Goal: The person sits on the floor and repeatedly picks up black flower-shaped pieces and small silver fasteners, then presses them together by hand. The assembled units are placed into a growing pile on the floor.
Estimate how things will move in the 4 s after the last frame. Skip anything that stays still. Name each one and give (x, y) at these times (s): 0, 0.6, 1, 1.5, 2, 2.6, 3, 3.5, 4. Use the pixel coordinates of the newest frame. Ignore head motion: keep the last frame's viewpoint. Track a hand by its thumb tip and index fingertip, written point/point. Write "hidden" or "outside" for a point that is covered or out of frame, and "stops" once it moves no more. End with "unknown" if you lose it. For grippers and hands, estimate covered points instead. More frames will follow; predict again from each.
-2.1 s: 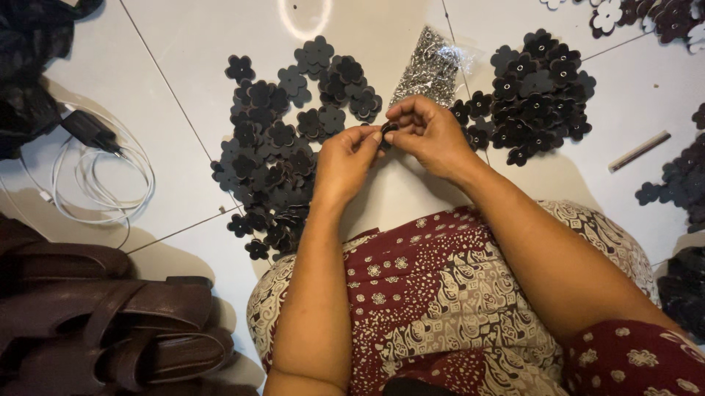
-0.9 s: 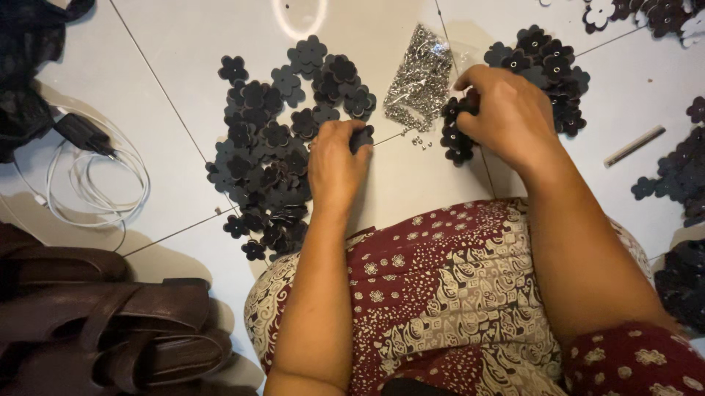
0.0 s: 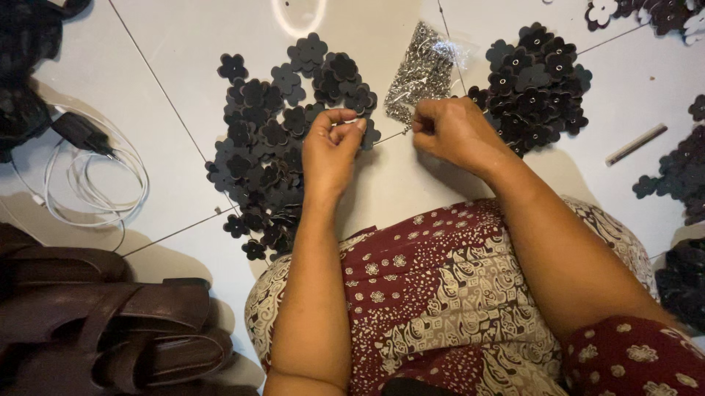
black flower-shaped piece: (368, 134) (376, 129) (377, 125) (377, 125) (380, 127) (381, 135) (380, 134) (383, 147) hidden
left hand: (362, 125)/(355, 118) (366, 124)/(357, 100) (368, 130)/(344, 97) (371, 131)/(353, 98) (373, 135)/(359, 98) (371, 134)/(360, 98) (375, 144)/(369, 106) (379, 150)/(380, 120) (361, 143)/(356, 119)
right hand: (420, 136)/(419, 130) (399, 125)/(391, 117) (395, 128)/(392, 117) (389, 132)/(384, 121) (386, 139)/(389, 130) (390, 138)/(387, 123) (389, 140)/(384, 126) (392, 149)/(387, 132) (459, 109)/(463, 91)

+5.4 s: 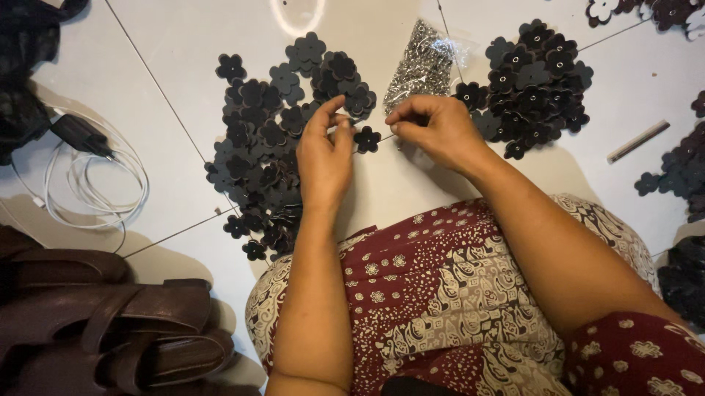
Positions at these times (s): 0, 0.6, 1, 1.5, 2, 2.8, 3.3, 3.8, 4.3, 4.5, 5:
black flower-shaped piece: (367, 140) (375, 127) (375, 126) (385, 129) (377, 136) hidden hidden hidden hidden hidden hidden
black flower-shaped piece: hidden hidden hidden hidden hidden (367, 138) (370, 135) (375, 136) (379, 136) stops
left hand: (344, 121)/(341, 99) (369, 134)/(342, 91) (371, 132)/(336, 90) (377, 138)/(353, 88) (374, 144)/(368, 98) (372, 150)/(361, 127) (363, 136)/(358, 126) (368, 140)/(364, 120) (375, 140)/(373, 117) (375, 142)/(374, 118) (377, 136)/(373, 111)
right hand: (396, 129)/(390, 122) (389, 129)/(383, 122) (388, 134)/(385, 126) (390, 133)/(395, 119) (386, 142)/(384, 126) (412, 142)/(409, 134) (404, 150)/(401, 147) (386, 141)/(385, 133) (389, 142)/(389, 134) (389, 140)/(392, 126) (393, 135)/(387, 122)

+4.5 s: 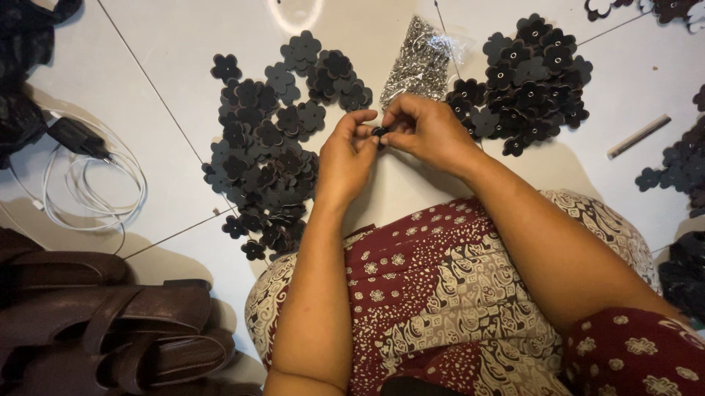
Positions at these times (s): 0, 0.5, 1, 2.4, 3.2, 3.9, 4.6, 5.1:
black flower-shaped piece: hidden hidden hidden hidden (347, 132) (355, 127) (364, 126) (370, 123)
left hand: (373, 140)/(372, 116) (374, 135)/(371, 109) (383, 144)/(380, 116) (316, 121)/(292, 104) (342, 140)/(338, 129) (350, 136)/(333, 117) (362, 133)/(347, 112) (367, 134)/(351, 110)
right hand: (387, 139)/(389, 124) (391, 133)/(384, 120) (392, 141)/(391, 127) (391, 139)/(392, 135) (388, 111)/(382, 107) (378, 128)/(373, 123) (376, 133)/(372, 125) (380, 129)/(379, 111)

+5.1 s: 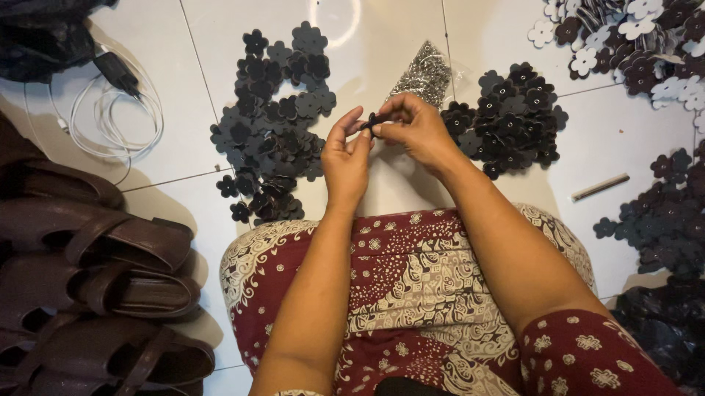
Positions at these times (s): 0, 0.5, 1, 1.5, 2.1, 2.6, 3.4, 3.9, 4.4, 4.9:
black flower-shaped piece: hidden hidden hidden hidden hidden hidden (337, 103) (336, 104) (364, 110) (370, 116)
left hand: (367, 132)/(358, 109) (368, 133)/(363, 107) (369, 131)/(365, 106) (374, 142)/(363, 114) (305, 139)/(287, 119) (298, 138)/(285, 130) (327, 98)/(336, 92) (336, 111)/(325, 87) (358, 115)/(359, 101) (364, 121)/(369, 107)
right hand: (379, 129)/(382, 114) (378, 132)/(374, 117) (379, 129)/(379, 124) (382, 140)/(383, 132) (465, 123)/(462, 117) (392, 135)/(395, 128) (398, 138)/(398, 133) (386, 129)/(389, 124) (383, 119)/(382, 113) (380, 118)/(376, 111)

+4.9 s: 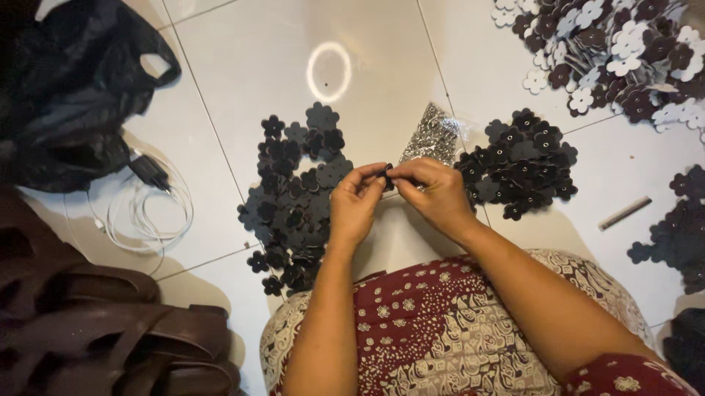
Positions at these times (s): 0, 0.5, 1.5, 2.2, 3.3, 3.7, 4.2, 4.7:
black flower-shaped piece: hidden hidden hidden hidden (337, 170) (340, 168) (370, 181) (373, 178)
left hand: (381, 181)/(383, 166) (378, 180)/(379, 165) (389, 188)/(392, 173) (382, 193)/(380, 165) (337, 189)/(323, 167) (333, 169)/(331, 154) (359, 179)/(363, 172) (363, 184)/(369, 170)
right hand: (398, 179)/(394, 172) (399, 177)/(396, 174) (399, 181)/(404, 164) (390, 190)/(388, 174) (469, 171)/(462, 154) (416, 191)/(417, 187) (417, 190)/(417, 187) (400, 192)/(399, 187)

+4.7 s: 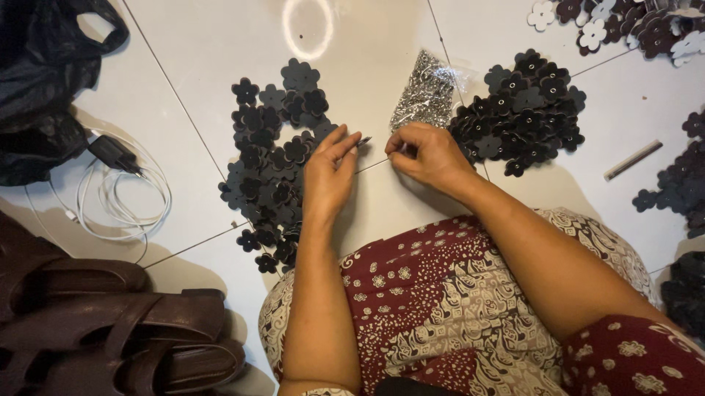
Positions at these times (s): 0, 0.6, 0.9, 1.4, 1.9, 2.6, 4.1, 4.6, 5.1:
black flower-shaped piece: (362, 142) (368, 145) (372, 150) (376, 149) (382, 149) (377, 155) hidden hidden hidden
black flower-shaped piece: hidden (362, 176) (362, 176) (362, 176) hidden hidden (366, 147) (374, 148) (376, 147)
left hand: (353, 149)/(358, 133) (356, 146)/(362, 131) (362, 147)/(367, 131) (369, 156)/(368, 127) (376, 160)/(377, 126) (371, 162)/(368, 125) (370, 155)/(356, 138) (367, 151)/(370, 141) (373, 153)/(375, 143)

